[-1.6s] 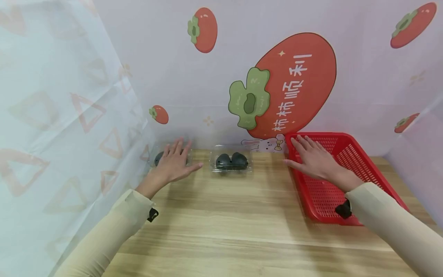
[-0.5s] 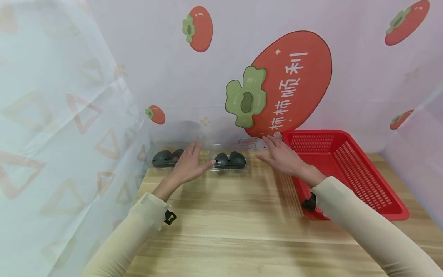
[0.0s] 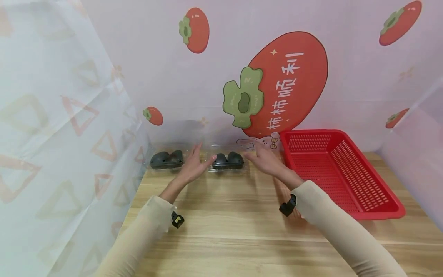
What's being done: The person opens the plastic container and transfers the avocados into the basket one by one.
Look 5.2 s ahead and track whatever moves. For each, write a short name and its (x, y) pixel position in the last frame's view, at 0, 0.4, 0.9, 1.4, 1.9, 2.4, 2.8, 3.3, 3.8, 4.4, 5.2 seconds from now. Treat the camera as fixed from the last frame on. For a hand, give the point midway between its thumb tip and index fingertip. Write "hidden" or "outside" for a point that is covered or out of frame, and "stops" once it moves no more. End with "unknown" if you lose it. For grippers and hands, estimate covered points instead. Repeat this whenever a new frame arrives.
clear plastic clamshell container: (227, 159) (227, 159) (227, 159) (227, 159) (227, 159) (227, 161) (226, 165) (227, 169) (228, 173) (228, 177) (229, 177)
dark avocado: (235, 159) (235, 159) (235, 159) (234, 159) (234, 160) (234, 161) (234, 163) (235, 167) (235, 172) (236, 176) (234, 172)
left hand: (207, 148) (203, 147) (203, 150) (207, 153) (208, 154) (210, 156) (209, 160) (208, 164) (209, 168) (208, 172) (207, 168)
right hand: (247, 146) (246, 149) (247, 152) (247, 152) (245, 152) (245, 154) (244, 156) (246, 160) (246, 167) (247, 173) (253, 175)

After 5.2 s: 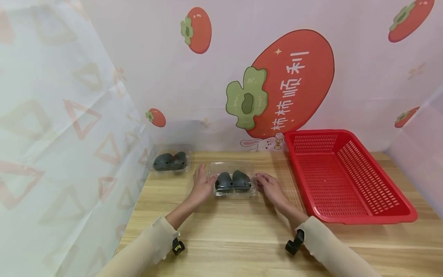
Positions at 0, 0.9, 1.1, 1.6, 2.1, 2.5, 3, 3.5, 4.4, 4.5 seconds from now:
left hand: (211, 170) (235, 174) (239, 179) (248, 187) (254, 193) (254, 194) (254, 194) (253, 194) (255, 199) (255, 198)
right hand: (257, 177) (260, 186) (259, 190) (258, 196) (256, 198) (255, 198) stops

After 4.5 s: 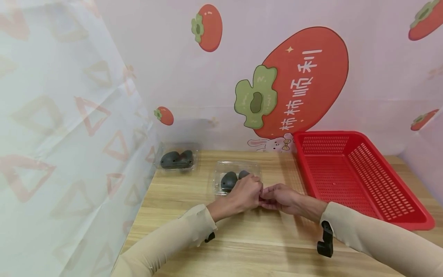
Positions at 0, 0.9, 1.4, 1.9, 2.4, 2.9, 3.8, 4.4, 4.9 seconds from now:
left hand: (262, 199) (257, 197) (260, 196) (259, 195) (260, 194) (259, 183) (212, 175) (209, 186) (211, 194)
right hand: (259, 198) (259, 199) (259, 198) (258, 198) (261, 200) (268, 190) (250, 179) (230, 181) (222, 186)

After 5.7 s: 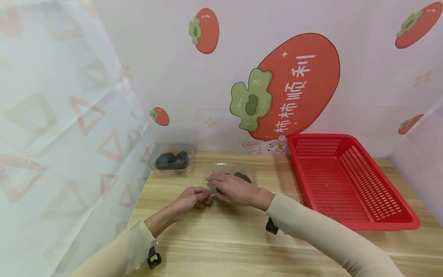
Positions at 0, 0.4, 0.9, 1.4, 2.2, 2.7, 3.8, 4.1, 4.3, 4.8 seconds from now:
right hand: (211, 191) (210, 192) (210, 194) (210, 196) (211, 194) (212, 194) (223, 190) (227, 185) (228, 180) (229, 172)

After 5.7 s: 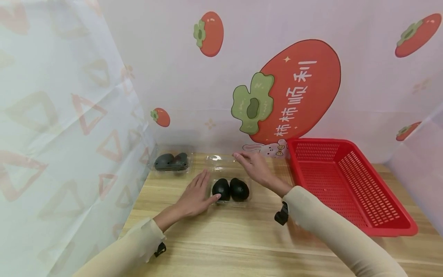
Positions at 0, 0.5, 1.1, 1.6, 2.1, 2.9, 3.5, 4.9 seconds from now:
right hand: (234, 156) (239, 146) (246, 142) (249, 146) (249, 158) (249, 165) (250, 165) (243, 160)

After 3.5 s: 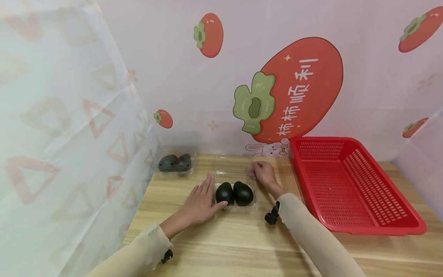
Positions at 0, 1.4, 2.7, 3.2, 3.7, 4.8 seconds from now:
right hand: (253, 164) (246, 160) (240, 185) (239, 190) (240, 193) (239, 196)

